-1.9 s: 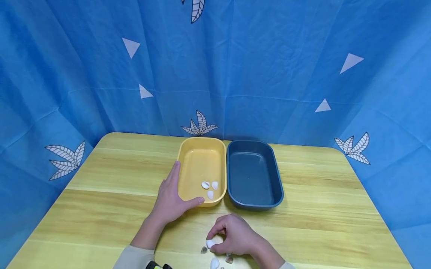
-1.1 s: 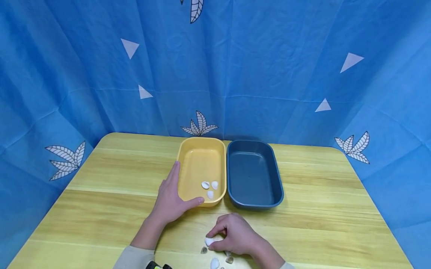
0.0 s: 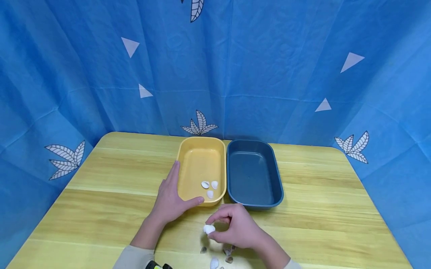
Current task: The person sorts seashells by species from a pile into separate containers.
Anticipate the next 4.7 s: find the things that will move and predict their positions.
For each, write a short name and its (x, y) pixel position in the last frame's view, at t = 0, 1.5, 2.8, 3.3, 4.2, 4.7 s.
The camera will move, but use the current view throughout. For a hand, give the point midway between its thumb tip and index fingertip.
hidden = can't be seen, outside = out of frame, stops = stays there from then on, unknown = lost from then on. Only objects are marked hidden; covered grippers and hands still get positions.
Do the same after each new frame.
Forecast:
white seashell: (209, 229) (203, 178) hidden hidden hidden hidden
right hand: (209, 229) (204, 178) (203, 178) (212, 183) (222, 215) (222, 239)

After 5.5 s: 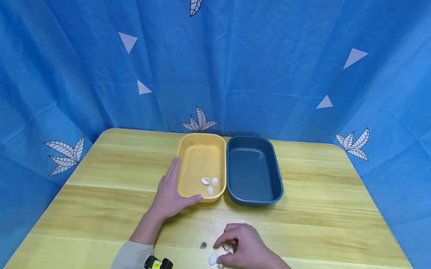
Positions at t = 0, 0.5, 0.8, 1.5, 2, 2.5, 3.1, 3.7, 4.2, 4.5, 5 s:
white seashell: (213, 259) (213, 259) (211, 260) (215, 254) (215, 249) (215, 245) (216, 224) (210, 191) (205, 178) (203, 174) (200, 173)
right hand: (217, 253) (214, 257) (212, 258) (216, 253) (216, 248) (217, 244) (219, 224) (213, 191) (208, 179) (206, 174) (202, 174)

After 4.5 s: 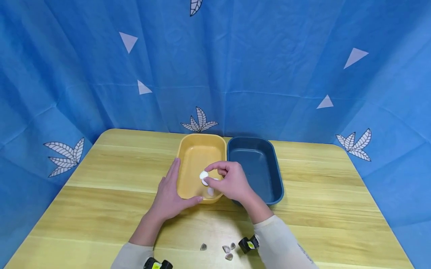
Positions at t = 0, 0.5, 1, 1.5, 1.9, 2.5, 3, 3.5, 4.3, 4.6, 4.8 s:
white seashell: (203, 176) (200, 175) (190, 193) stops
right hand: (206, 175) (202, 175) (203, 175) (206, 178) (210, 191) (210, 216) (206, 230) (203, 239) (204, 245) stops

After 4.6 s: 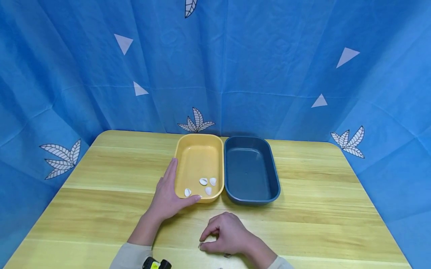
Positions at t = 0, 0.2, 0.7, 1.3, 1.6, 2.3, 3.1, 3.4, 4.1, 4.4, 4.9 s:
small brown seashell: (200, 246) (201, 246) (200, 245) (203, 236) (211, 220) (231, 191) (244, 176) (244, 177) (250, 190) (253, 197) (253, 197)
right hand: (202, 243) (203, 244) (202, 243) (206, 235) (214, 221) (234, 191) (247, 178) (247, 178) (247, 178) (248, 181) (246, 203)

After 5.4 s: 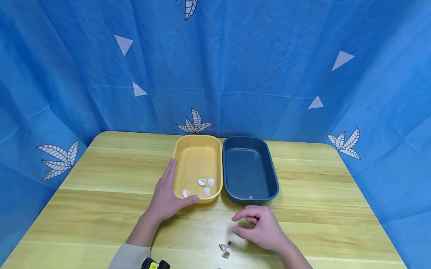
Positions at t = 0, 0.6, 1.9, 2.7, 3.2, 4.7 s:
tiny grey-brown seashell: (229, 244) (229, 244) (230, 244) (230, 243) (230, 243) (242, 209)
right hand: (235, 224) (230, 240) (229, 245) (230, 244) (231, 244) (243, 208)

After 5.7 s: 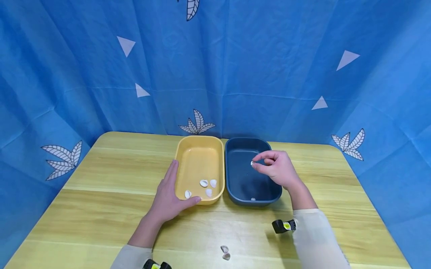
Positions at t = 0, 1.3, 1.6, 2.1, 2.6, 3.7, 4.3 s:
tiny grey-brown seashell: (252, 163) (241, 170) stops
right hand: (253, 163) (255, 163) (256, 165) (251, 181) (242, 207) (231, 243) (230, 245)

